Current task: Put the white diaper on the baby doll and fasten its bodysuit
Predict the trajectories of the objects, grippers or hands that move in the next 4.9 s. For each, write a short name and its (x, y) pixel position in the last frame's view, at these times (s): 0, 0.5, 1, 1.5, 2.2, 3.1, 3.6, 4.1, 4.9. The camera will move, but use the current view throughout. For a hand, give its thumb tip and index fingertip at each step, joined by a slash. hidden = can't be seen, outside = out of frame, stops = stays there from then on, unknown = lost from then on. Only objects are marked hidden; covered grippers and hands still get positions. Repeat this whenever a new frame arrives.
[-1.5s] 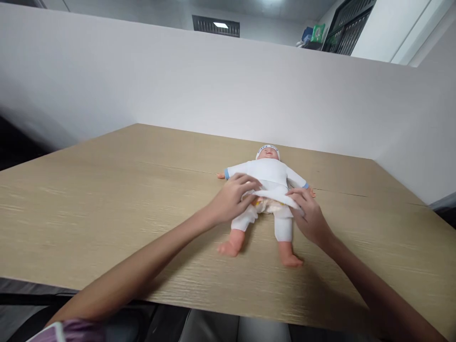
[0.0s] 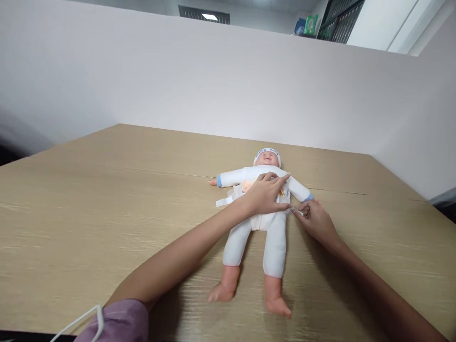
baby doll in white bodysuit: (262, 204) (262, 204) (262, 202) (261, 200) (261, 195) (261, 195) (261, 195) (263, 191) (264, 190)
white diaper with orange print: (262, 214) (262, 216) (262, 215) (261, 211) (261, 205) (261, 212) (260, 207) (263, 206) (265, 205)
left hand: (292, 206)/(292, 175) (290, 206)/(287, 175) (289, 205)/(286, 175) (283, 207)/(284, 169) (229, 197)/(227, 179) (255, 179)/(250, 169) (252, 187)/(243, 180) (258, 242)/(245, 238) (260, 227)/(255, 227)
right hand: (293, 207)/(302, 212) (294, 207)/(305, 211) (297, 197)/(306, 209) (275, 186)/(277, 190) (279, 206)/(274, 189) (245, 193)/(256, 195) (260, 183)/(265, 183) (274, 239)/(274, 243) (269, 238)/(268, 229)

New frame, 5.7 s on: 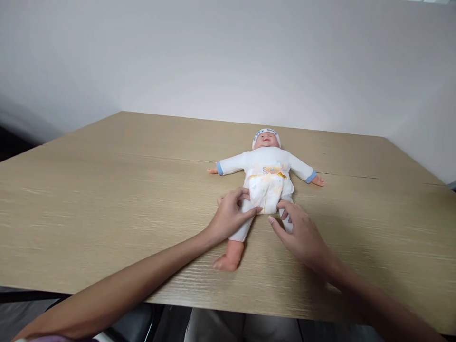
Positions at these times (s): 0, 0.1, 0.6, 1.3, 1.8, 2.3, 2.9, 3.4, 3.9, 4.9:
baby doll in white bodysuit: (267, 173) (267, 173) (267, 173) (267, 173) (267, 173) (267, 173) (267, 174) (308, 257) outside outside
white diaper with orange print: (267, 191) (267, 191) (267, 192) (266, 194) (266, 194) (267, 192) (267, 191) (321, 283) outside outside
left hand: (261, 209)/(253, 198) (262, 209)/(256, 202) (261, 203)/(260, 198) (264, 203)/(264, 197) (263, 202)/(264, 195) (257, 196)/(252, 197) (241, 171)/(233, 160) (242, 247)/(232, 227) outside outside
right hand: (273, 218)/(276, 213) (273, 217)/(276, 213) (279, 206)/(284, 204) (276, 209)/(276, 212) (274, 209)/(277, 214) (280, 204)/(283, 209) (295, 172)/(299, 163) (323, 208)/(311, 194) outside/(276, 340) outside

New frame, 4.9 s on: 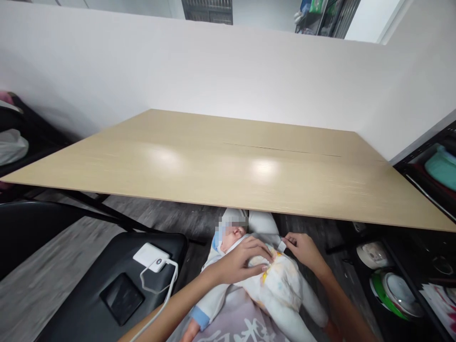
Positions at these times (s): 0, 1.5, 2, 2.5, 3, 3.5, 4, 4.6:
baby doll in white bodysuit: (255, 274) (257, 265) (250, 264) (253, 274) (251, 271) (246, 286) (277, 221) (267, 184)
white diaper with orange print: (279, 283) hidden hidden (262, 219) stops
left hand: (269, 272)/(275, 265) (301, 284)/(298, 264) (300, 290)/(300, 266) (294, 312)/(304, 284) (291, 306)/(302, 273) (213, 288)/(209, 268) (244, 207)/(242, 198) (240, 172)/(235, 169)

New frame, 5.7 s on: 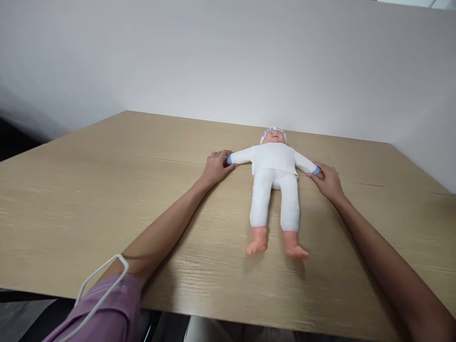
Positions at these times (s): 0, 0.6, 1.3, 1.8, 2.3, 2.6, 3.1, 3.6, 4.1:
baby doll in white bodysuit: (274, 166) (281, 177) (281, 177) (281, 177) (281, 177) (281, 177) (281, 177) (281, 177) (277, 172)
white diaper with orange print: outside outside outside outside outside outside outside (274, 309) (279, 306)
left hand: (237, 165)/(233, 155) (243, 248)/(242, 226) unknown
right hand: (310, 171)/(312, 164) (322, 237)/(331, 214) (286, 329)/(280, 304) outside outside/(313, 332) outside/(339, 340) (273, 317)/(272, 276) (268, 306)/(266, 266) (273, 309)/(266, 270)

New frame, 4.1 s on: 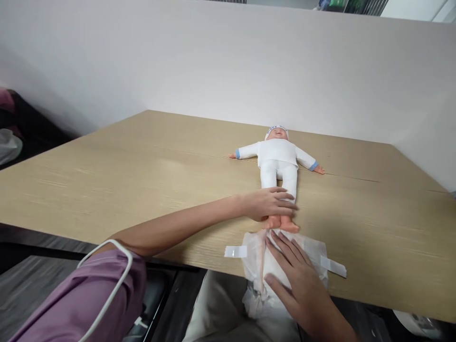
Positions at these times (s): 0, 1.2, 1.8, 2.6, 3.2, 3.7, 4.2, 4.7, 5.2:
baby doll in white bodysuit: (277, 161) (272, 145) (277, 155) stops
white diaper with orange print: (274, 271) (274, 201) (276, 204) (273, 198) (274, 200) (279, 177) (276, 166) (275, 184) (275, 184)
left hand: (273, 215)/(291, 219) (299, 151)/(304, 137) (287, 193)/(299, 177) (245, 200)/(264, 198) (263, 214)/(264, 196) (265, 170)/(265, 172) (271, 147)/(267, 153) (263, 155)/(262, 159) (259, 174)/(257, 164)
right hand: (270, 274)/(265, 241) (272, 164)/(266, 161) (291, 188)/(291, 169) (304, 207)/(290, 205) (288, 215)/(286, 200) (294, 177)/(297, 186) (286, 151)/(283, 156) (295, 167)/(297, 168) (299, 187)/(291, 175)

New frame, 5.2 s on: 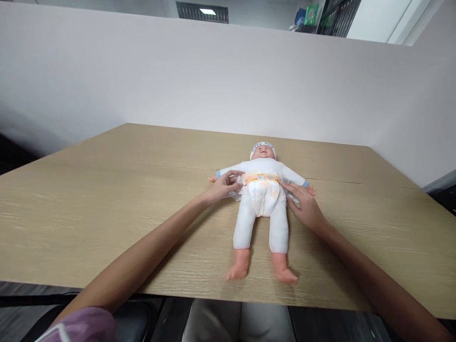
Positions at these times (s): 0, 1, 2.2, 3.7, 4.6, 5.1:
left hand: (247, 185)/(245, 175) (281, 182)/(278, 178) (250, 177)/(249, 170) (251, 185)/(246, 178) (262, 214)/(251, 212) (259, 212)/(257, 211)
right hand: (287, 196)/(278, 184) (295, 194)/(304, 203) (282, 196)/(271, 181) (252, 177)/(258, 178) (269, 214)/(272, 218) (267, 219)/(267, 213)

